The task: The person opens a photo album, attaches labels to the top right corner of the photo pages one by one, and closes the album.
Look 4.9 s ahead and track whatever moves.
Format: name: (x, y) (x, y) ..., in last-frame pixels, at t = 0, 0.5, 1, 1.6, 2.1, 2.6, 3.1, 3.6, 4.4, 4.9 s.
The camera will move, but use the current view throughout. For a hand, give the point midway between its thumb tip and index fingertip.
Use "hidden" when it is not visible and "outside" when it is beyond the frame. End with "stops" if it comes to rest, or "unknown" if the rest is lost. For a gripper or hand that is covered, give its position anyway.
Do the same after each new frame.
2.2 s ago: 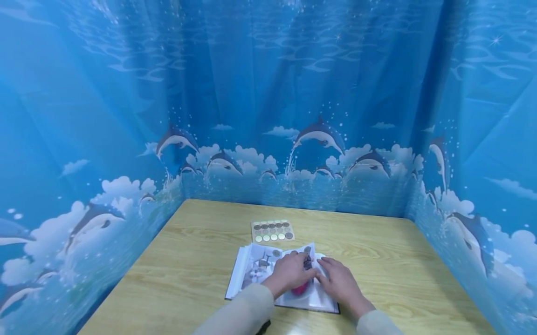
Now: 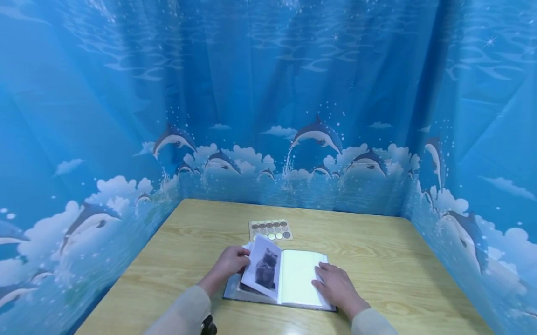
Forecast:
left hand: (249, 260) (242, 268) (239, 272) (239, 271) (236, 272) (235, 252) (243, 233) (251, 231) (253, 239) (252, 236)
right hand: (314, 276) (314, 276) (314, 276) (314, 276) (314, 274) (317, 265) (308, 245) (298, 239) (293, 240) (291, 238)

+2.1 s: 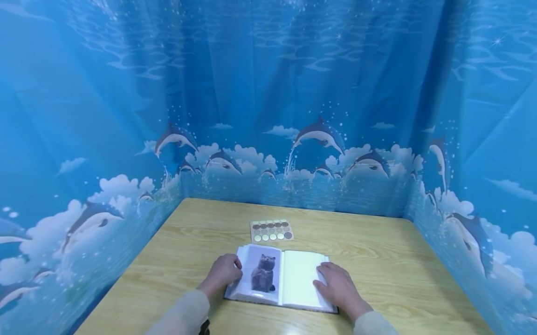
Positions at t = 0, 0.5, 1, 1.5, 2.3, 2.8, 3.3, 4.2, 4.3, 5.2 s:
sheet of round labels: (272, 230) (272, 230) (272, 230) (272, 229) (272, 229) (272, 230) (275, 226) (287, 222) stops
round brown label: (288, 235) (288, 235) (288, 235) (288, 235) (287, 235) (287, 233) (290, 229) (304, 232) stops
left hand: (237, 272) (236, 252) (244, 233) (252, 231) (254, 239) (253, 236) (254, 225) (265, 223) (266, 224) (289, 232)
right hand: (316, 275) (318, 266) (310, 246) (300, 240) (295, 241) (293, 239) (296, 234) (312, 230) stops

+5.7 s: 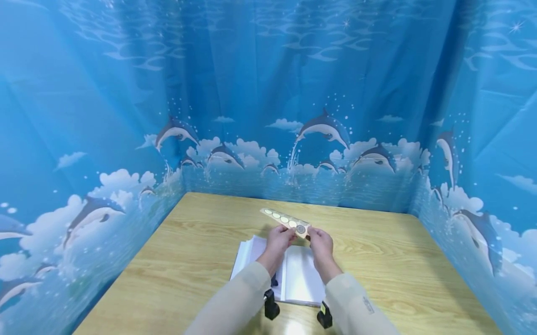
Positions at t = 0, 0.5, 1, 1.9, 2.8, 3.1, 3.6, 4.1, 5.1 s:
sheet of round labels: (286, 221) (282, 220) (280, 220) (283, 214) (286, 216) (288, 216) (280, 220) (265, 218) (270, 222)
left hand: (295, 229) (292, 229) (293, 232) (295, 233) (293, 231) (291, 230) (285, 227) (276, 223) (279, 248)
right hand: (308, 229) (308, 228) (297, 231) (296, 235) (299, 235) (300, 236) (306, 235) (310, 236) (305, 240)

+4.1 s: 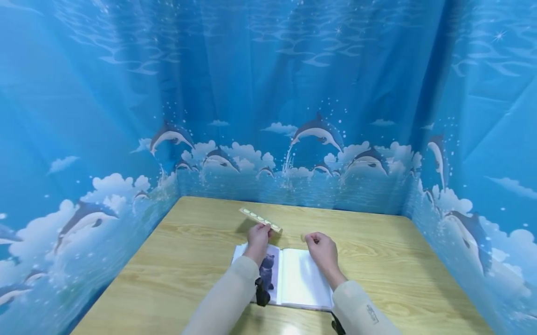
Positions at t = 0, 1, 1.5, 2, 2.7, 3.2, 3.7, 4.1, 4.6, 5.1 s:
round brown label: (303, 237) (297, 241) (293, 243) (288, 243) (282, 245) (278, 244) (275, 249) stops
left hand: (271, 226) (275, 251) (268, 269) (266, 275) (265, 276) unknown
right hand: (306, 238) (300, 243) (295, 243) (289, 243) (283, 245) (279, 245) (275, 249) (273, 253) stops

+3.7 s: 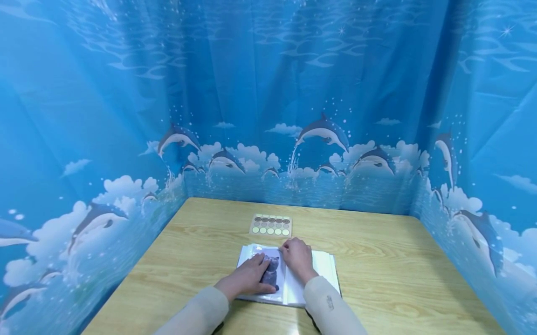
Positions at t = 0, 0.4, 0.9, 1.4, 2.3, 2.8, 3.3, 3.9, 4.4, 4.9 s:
right hand: (281, 249) (278, 253) (279, 255) (278, 257) (276, 260) stops

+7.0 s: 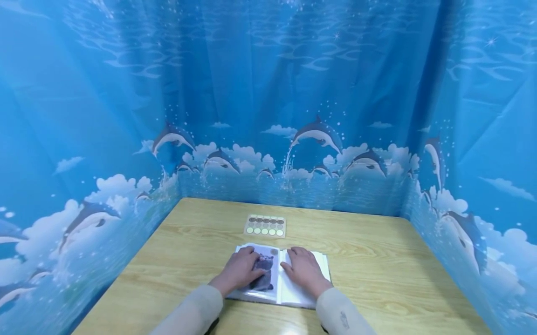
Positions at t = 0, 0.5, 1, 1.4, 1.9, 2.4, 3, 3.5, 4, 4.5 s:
left hand: (261, 266) (252, 256) (245, 256) (243, 257) (241, 261) (241, 263) (241, 265) (237, 266) stops
right hand: (284, 257) (302, 255) (321, 259) (325, 264) (325, 270) (323, 271) stops

